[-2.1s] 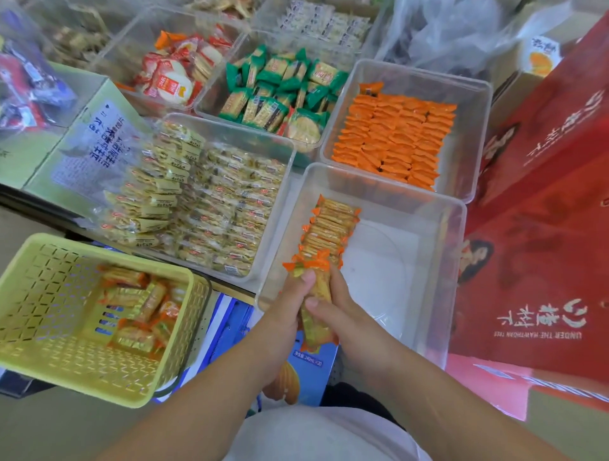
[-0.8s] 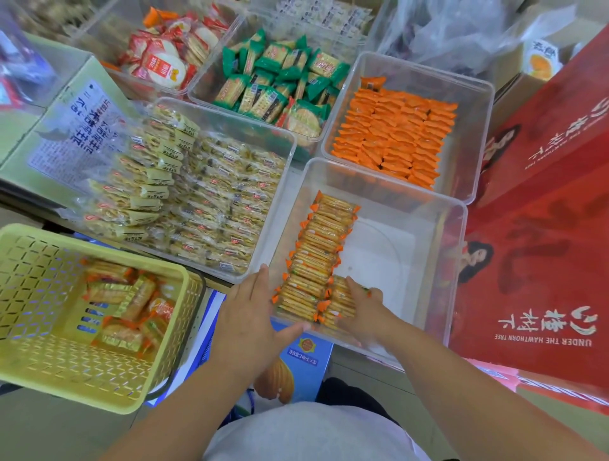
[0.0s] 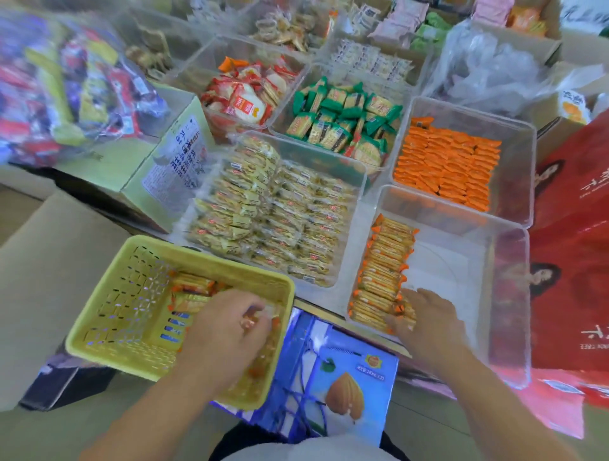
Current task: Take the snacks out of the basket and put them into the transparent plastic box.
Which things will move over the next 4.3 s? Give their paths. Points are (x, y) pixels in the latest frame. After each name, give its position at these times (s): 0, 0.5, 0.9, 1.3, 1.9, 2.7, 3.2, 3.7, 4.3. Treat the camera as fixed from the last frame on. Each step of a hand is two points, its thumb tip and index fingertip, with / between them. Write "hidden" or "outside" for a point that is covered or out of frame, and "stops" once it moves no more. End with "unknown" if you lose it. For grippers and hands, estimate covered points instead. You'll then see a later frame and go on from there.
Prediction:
bunch of orange-ended biscuit packets: (262, 337) (262, 337) (226, 330) (230, 330) (223, 336) (198, 327) (197, 311) (300, 315) (435, 333)
bunch of orange-ended biscuit packets: (193, 299) (198, 306) (201, 321) (210, 323) (212, 324) (167, 306) (157, 322) (254, 337) (374, 359)
left hand: (268, 313)/(262, 314) (198, 321)/(199, 275) (193, 328)/(195, 293) (200, 334)/(204, 307) (197, 353)/(211, 324) (172, 323)/(173, 310) (192, 322)/(190, 307) (283, 342)/(270, 297) (396, 336)/(371, 307)
right hand: (386, 316)/(401, 288) (234, 338)/(228, 325) (268, 339)/(263, 329) (241, 360)/(248, 301) (222, 359)/(241, 332) (180, 333)/(204, 309) (169, 318)/(213, 292) (287, 307)/(293, 291) (398, 329)/(384, 299)

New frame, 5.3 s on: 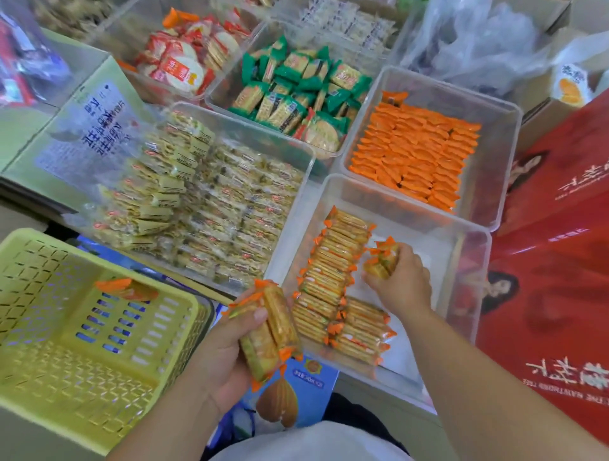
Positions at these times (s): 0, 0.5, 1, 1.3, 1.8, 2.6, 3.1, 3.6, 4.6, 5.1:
bunch of orange-ended biscuit packets: (383, 260) (368, 285) (363, 285) (359, 285) (371, 295) stops
bunch of orange-ended biscuit packets: (266, 331) (266, 326) (269, 327) (269, 327) (276, 328) (281, 315) (303, 307) (388, 255) (367, 256) (384, 259)
left hand: (272, 322)/(279, 292) (278, 310)/(279, 285) (277, 308)/(282, 285) (279, 305)/(288, 286) (287, 317)/(285, 281) (291, 272)/(265, 259) (297, 257)/(285, 229) (319, 311)/(294, 255) (310, 320)/(296, 272) (234, 330)/(233, 305)
right hand: (362, 272)/(391, 253) (363, 286)/(372, 263) (364, 274)/(365, 265) (350, 282)/(367, 259) (298, 295)/(281, 289) (279, 294)/(269, 260) (290, 305)/(282, 263) (390, 273)/(399, 237) (369, 259)/(384, 227) (329, 269)/(348, 242)

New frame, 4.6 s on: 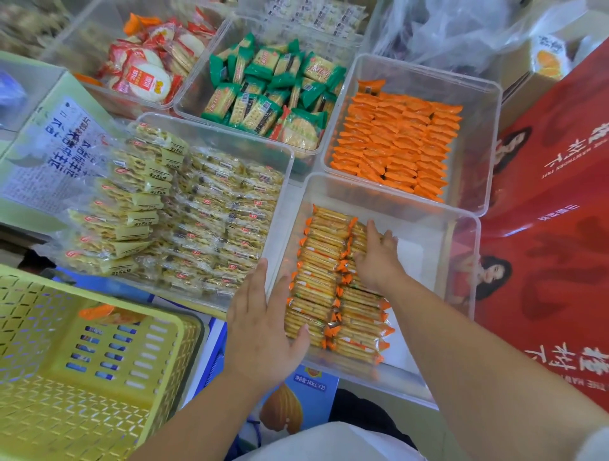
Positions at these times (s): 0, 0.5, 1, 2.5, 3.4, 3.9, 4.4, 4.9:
bunch of orange-ended biscuit packets: (359, 252) (373, 255) stops
single orange-ended biscuit packet: (109, 315) (109, 315) (109, 309) (376, 292) (411, 240) (392, 235) (381, 232) (375, 229)
left hand: (304, 326)/(285, 278) (220, 351)/(218, 323) (120, 313)/(95, 307) (293, 338)/(282, 309) (384, 266)/(379, 223) (374, 272)/(376, 231) (324, 278)/(307, 224) (327, 278)/(303, 221)
right hand: (361, 254)/(373, 220) (319, 271)/(336, 241) (146, 371)/(170, 311) (395, 292)/(377, 292) (414, 239)/(427, 235) (398, 230)/(413, 236) (390, 227)/(400, 236) (391, 234)/(405, 231)

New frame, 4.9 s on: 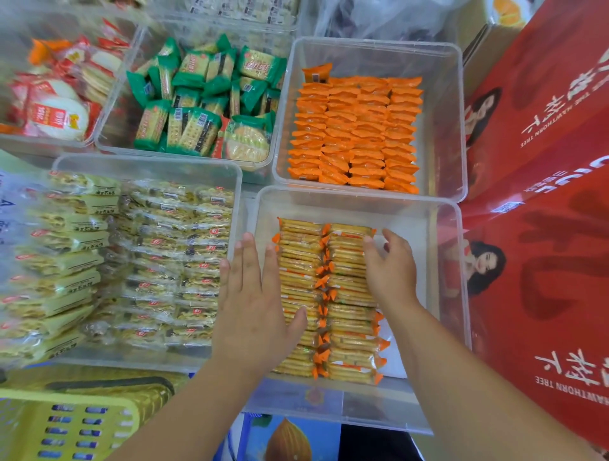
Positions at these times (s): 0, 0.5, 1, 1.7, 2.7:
left hand: (304, 304)/(264, 245) (302, 304)/(266, 240) (299, 301)/(265, 239) (299, 301)/(269, 239) (300, 367)/(270, 311)
right hand: (368, 236)/(384, 227) (356, 249)/(377, 229) (338, 286)/(349, 268) (366, 287)/(383, 277) (355, 324)/(359, 330)

